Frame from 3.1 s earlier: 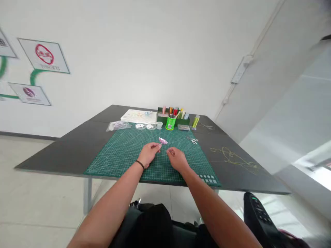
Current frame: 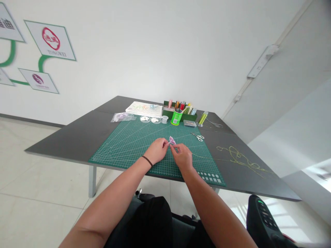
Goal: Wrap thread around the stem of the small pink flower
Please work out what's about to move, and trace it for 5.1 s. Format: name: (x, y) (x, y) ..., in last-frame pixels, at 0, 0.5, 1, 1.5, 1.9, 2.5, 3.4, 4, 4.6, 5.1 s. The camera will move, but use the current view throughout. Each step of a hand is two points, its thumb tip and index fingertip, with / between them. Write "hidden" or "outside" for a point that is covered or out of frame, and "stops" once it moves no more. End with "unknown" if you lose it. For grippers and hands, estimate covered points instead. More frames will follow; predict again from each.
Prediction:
left hand: (168, 144)/(168, 148) (164, 141)/(163, 146) (164, 142)/(164, 147) (164, 144)/(164, 149) (165, 146)/(164, 151) (169, 146)/(168, 151) (168, 142)/(168, 146) (166, 139)/(165, 142) (166, 138)/(164, 142) (165, 139)/(163, 144)
right hand: (171, 145)/(172, 149) (173, 147)/(171, 147) (173, 144)/(172, 145) (169, 139)/(168, 141) (168, 136)/(167, 137) (170, 135)/(170, 136) (170, 143)/(173, 146) (172, 147)/(172, 149) stops

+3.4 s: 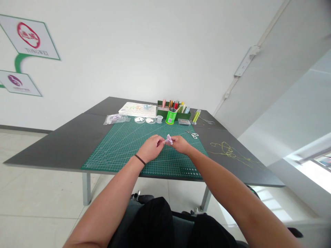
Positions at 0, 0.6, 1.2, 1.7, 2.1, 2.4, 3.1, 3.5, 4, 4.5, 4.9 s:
right hand: (166, 143)/(169, 146) (168, 147)/(168, 149) (169, 148)/(168, 150) (169, 149)/(167, 150) (168, 146)/(168, 148) (167, 142)/(166, 143) (162, 135)/(162, 137) (161, 131)/(162, 133) (165, 131)/(164, 132) (168, 137)/(167, 139) (168, 142)/(170, 146)

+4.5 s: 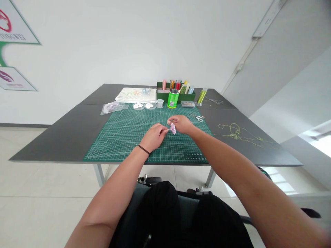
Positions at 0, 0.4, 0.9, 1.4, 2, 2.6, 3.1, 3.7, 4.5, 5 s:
small pink flower: (173, 129) (171, 126) (167, 121) (165, 121) (167, 122) (169, 127) (172, 131) (173, 130) (170, 128) (166, 124)
left hand: (167, 130)/(167, 133) (166, 128)/(166, 130) (162, 125)/(162, 127) (160, 124)/(160, 126) (162, 126)/(161, 128) (164, 130)/(164, 132) (165, 131)/(165, 133) (166, 132)/(166, 133) (164, 130)/(163, 132) (159, 127)/(160, 128)
right hand: (168, 123)/(167, 124) (169, 128)/(171, 132) (170, 132)/(169, 133) (169, 134)/(169, 136) (168, 135)/(167, 136) (168, 129)/(167, 130) (164, 122)/(164, 123) (165, 118)/(164, 119) (169, 126)/(166, 127) (165, 133)/(170, 135)

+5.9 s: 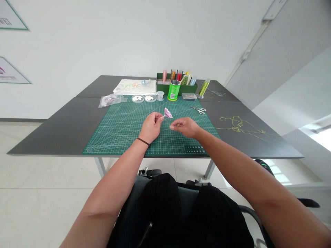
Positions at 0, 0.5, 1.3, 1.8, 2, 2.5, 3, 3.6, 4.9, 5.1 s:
small pink flower: (168, 113) (168, 113) (166, 113) (166, 113) (166, 114) (166, 115) (166, 115) (166, 116) (167, 122) (168, 122)
thin yellow-green thread: (238, 125) (238, 124) (235, 125) (233, 125) stops
left hand: (162, 118)/(162, 118) (161, 117)/(162, 118) (160, 118)/(161, 118) (161, 118)/(162, 118) (161, 118)/(161, 119) (161, 120)/(161, 120) (161, 119)/(161, 122) (160, 120)/(159, 122) (162, 123)/(161, 126) (162, 123)/(162, 126)
right hand: (170, 128)/(170, 129) (170, 128)/(170, 129) (165, 119)/(166, 122) (165, 123)/(167, 126) (166, 123)/(168, 126) (166, 124)/(168, 127) (166, 124)/(168, 127) (165, 125)/(167, 127) (165, 119)/(164, 120) (165, 117)/(164, 118)

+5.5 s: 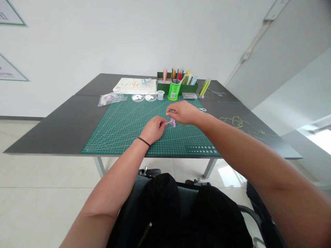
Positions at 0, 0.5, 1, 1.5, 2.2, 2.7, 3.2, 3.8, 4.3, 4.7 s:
small pink flower: (173, 123) (174, 124) (172, 123) (170, 120) (170, 115) (171, 115) (171, 115) (170, 117) (170, 119) (170, 121)
right hand: (167, 115)/(168, 115) (168, 116)/(169, 117) (167, 117)/(168, 119) (166, 125)/(170, 127) (170, 127)/(171, 129) (173, 128)/(174, 130) (173, 129)/(174, 130) (171, 123)/(172, 126) (169, 118)/(169, 119) (167, 113)/(167, 114)

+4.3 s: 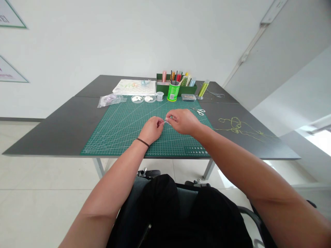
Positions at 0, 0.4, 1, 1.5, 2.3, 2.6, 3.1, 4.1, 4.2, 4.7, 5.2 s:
small pink flower: (168, 121) (168, 122) (169, 124) (169, 126) (167, 122) (164, 116) (167, 115) (167, 113) (166, 114) (165, 113) (164, 113)
left hand: (163, 123)/(162, 126) (162, 123)/(162, 126) (162, 125)/(162, 128) (163, 126)/(163, 129) (161, 122)/(161, 125) (158, 120)/(158, 121) (161, 119)/(161, 121) (161, 117)/(162, 119) (161, 117)/(162, 119) (159, 118)/(160, 119) (158, 117)/(159, 119)
right hand: (167, 119)/(167, 121) (165, 114)/(165, 115) (164, 112)/(165, 113) (164, 114)/(165, 114) (163, 125)/(164, 126) (163, 127)/(164, 129) (168, 130)/(167, 131) (170, 128)/(169, 121) (168, 126)/(169, 118) (163, 120)/(164, 123) (166, 125)/(167, 127)

